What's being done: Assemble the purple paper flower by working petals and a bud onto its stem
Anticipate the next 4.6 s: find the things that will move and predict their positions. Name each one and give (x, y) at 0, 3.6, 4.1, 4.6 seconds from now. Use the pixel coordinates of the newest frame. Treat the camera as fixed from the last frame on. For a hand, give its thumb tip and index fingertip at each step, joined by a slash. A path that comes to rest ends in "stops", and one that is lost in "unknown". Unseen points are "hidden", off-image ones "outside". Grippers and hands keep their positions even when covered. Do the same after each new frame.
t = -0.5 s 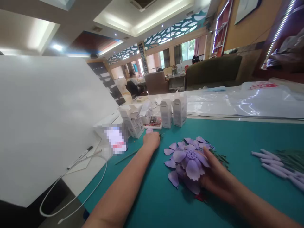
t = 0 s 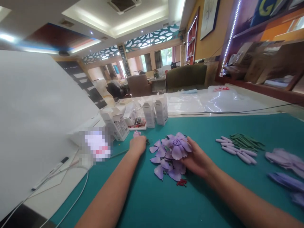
purple paper flower head: (180, 146) (184, 142) (187, 137) (190, 131)
green stem with pink bud: (128, 150) hidden (151, 139) (157, 131)
right hand: (185, 137)/(178, 139) (187, 138)/(182, 134) unknown

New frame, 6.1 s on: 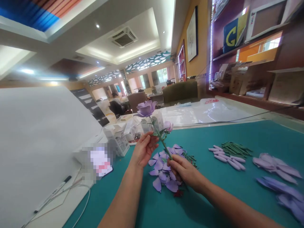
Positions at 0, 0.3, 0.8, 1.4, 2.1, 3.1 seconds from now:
purple paper flower head: (146, 109) (141, 117) (136, 125) (138, 128) (134, 134) (134, 136)
green stem with pink bud: (163, 142) (160, 147) (158, 153) (161, 151) (160, 155) (160, 152)
left hand: (151, 136)/(152, 133) (151, 139)/(151, 137) (151, 143)/(151, 140) (148, 143)/(153, 141) (149, 145)/(153, 141) (143, 144)/(143, 144)
right hand: (167, 161)/(169, 167) (166, 164)/(170, 169) (165, 169)/(169, 174) (170, 165)/(174, 169) (170, 167)/(173, 172) (174, 162)/(175, 168)

